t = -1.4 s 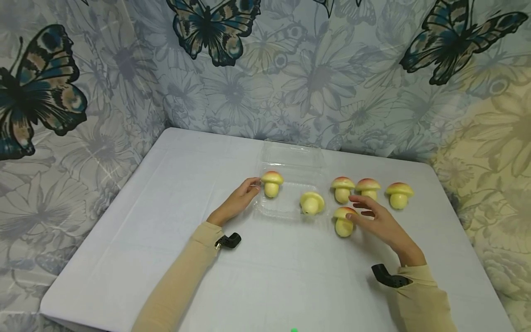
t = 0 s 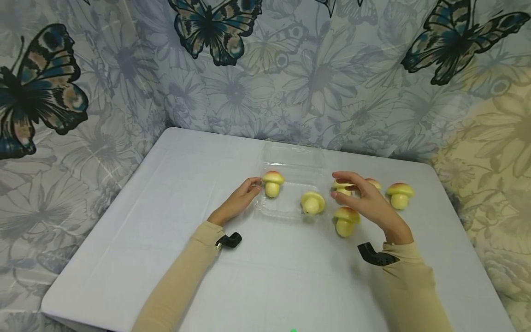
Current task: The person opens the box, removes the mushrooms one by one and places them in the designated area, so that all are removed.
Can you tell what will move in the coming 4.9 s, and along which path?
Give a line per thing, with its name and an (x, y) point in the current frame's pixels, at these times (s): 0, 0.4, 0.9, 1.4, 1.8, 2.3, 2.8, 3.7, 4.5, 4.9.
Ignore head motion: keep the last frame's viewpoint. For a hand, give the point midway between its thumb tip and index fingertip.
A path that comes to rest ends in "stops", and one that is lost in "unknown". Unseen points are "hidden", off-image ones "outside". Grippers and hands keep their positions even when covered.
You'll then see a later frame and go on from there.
right hand: (341, 184) (338, 182) (331, 180) (326, 179) (324, 180) (321, 183) (320, 182) (321, 184) (319, 191) (318, 193)

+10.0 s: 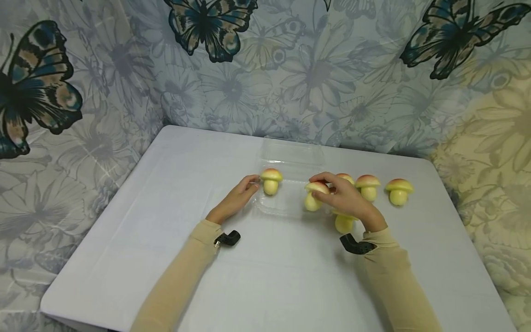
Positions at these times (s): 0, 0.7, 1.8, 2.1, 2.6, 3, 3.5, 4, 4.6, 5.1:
yellow toy mushroom with red cap: (315, 196) (327, 192) (346, 190) (352, 191) (364, 192) (371, 193) (375, 195) (377, 198) (379, 201) (380, 205)
right hand: (318, 188) (328, 183) (347, 181) (352, 183) (362, 184) (369, 184) (373, 187) (376, 190) (378, 192) (378, 195)

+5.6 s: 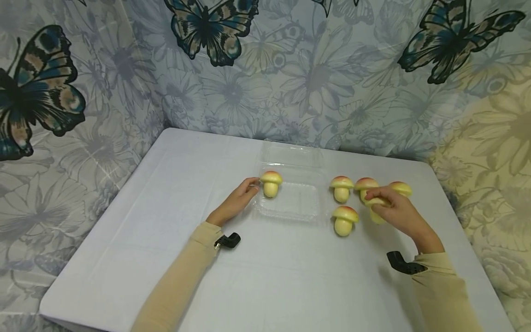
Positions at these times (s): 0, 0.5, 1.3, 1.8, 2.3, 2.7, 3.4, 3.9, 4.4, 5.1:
yellow toy mushroom with red cap: (378, 209) (377, 212) (374, 215) stops
right hand: (377, 201) (374, 204) (371, 208) (370, 210) (370, 212) (369, 213) (371, 203) (367, 189) (356, 177) (343, 160)

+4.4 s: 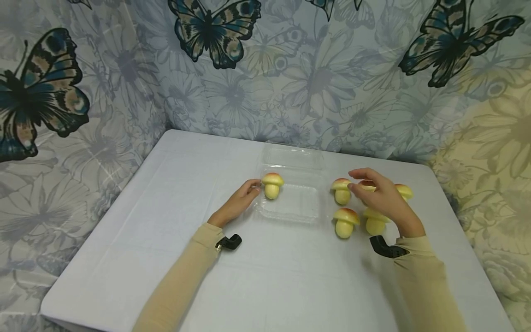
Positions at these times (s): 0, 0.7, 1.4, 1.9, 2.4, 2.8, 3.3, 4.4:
right hand: (357, 179) (344, 162) (325, 156) (314, 154) (306, 156) (299, 161) (287, 165) (279, 173)

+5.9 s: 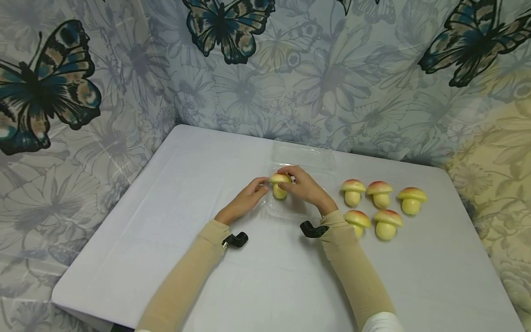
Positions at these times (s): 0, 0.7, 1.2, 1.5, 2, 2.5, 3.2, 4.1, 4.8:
yellow toy mushroom with red cap: (280, 185) (280, 188) (282, 186) (282, 185) (288, 183) (293, 182) (301, 184) (318, 187) (335, 183)
right hand: (286, 179) (280, 182) (282, 180) (283, 178) (289, 175) (294, 175) (301, 177) (318, 179) (336, 174)

